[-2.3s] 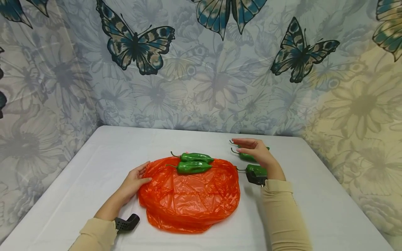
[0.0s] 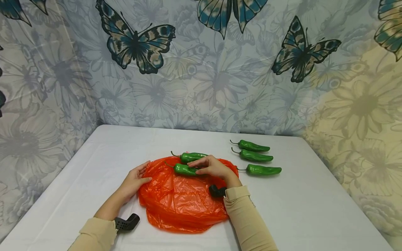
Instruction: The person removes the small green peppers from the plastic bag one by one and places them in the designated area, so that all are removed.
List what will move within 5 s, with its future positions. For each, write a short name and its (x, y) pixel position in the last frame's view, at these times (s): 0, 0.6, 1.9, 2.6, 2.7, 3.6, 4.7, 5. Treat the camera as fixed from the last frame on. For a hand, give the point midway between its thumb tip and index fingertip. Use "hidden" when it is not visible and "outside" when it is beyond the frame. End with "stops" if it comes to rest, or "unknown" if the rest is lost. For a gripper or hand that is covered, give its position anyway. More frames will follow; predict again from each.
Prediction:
green pepper: (190, 170) (191, 172) (190, 173) (192, 168) (193, 167) (216, 161) (242, 164) (246, 162)
right hand: (197, 171) (197, 172) (198, 174) (201, 168) (202, 167) (226, 163) (253, 166) (258, 165)

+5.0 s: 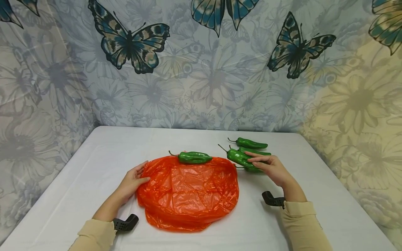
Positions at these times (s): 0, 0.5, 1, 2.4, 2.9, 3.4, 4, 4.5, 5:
green pepper: (243, 160) (253, 166) (266, 178) (265, 184) stops
right hand: (255, 163) (266, 170) (280, 180) (278, 187) (281, 183) (277, 177) (256, 161) (227, 149) (207, 150)

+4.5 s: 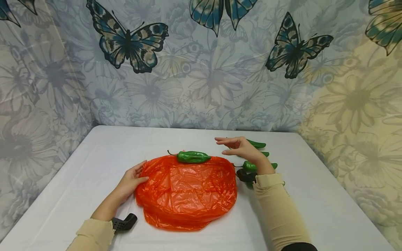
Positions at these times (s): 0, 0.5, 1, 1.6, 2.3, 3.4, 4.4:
green pepper: (193, 157) (193, 157) (193, 157) (193, 157) (193, 158) (194, 154) (197, 143)
right hand: (225, 149) (205, 149) (201, 157) (200, 158) (201, 158) (202, 155) (206, 143)

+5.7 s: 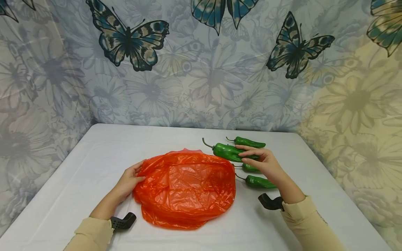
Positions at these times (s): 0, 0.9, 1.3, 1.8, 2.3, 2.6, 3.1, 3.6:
green pepper: (232, 153) (269, 184) (278, 197) (280, 202) (277, 206) (273, 207) (271, 208) (270, 206)
right hand: (246, 159) (285, 192) (294, 203) (295, 209) (291, 212) (289, 213) (286, 213) (284, 211)

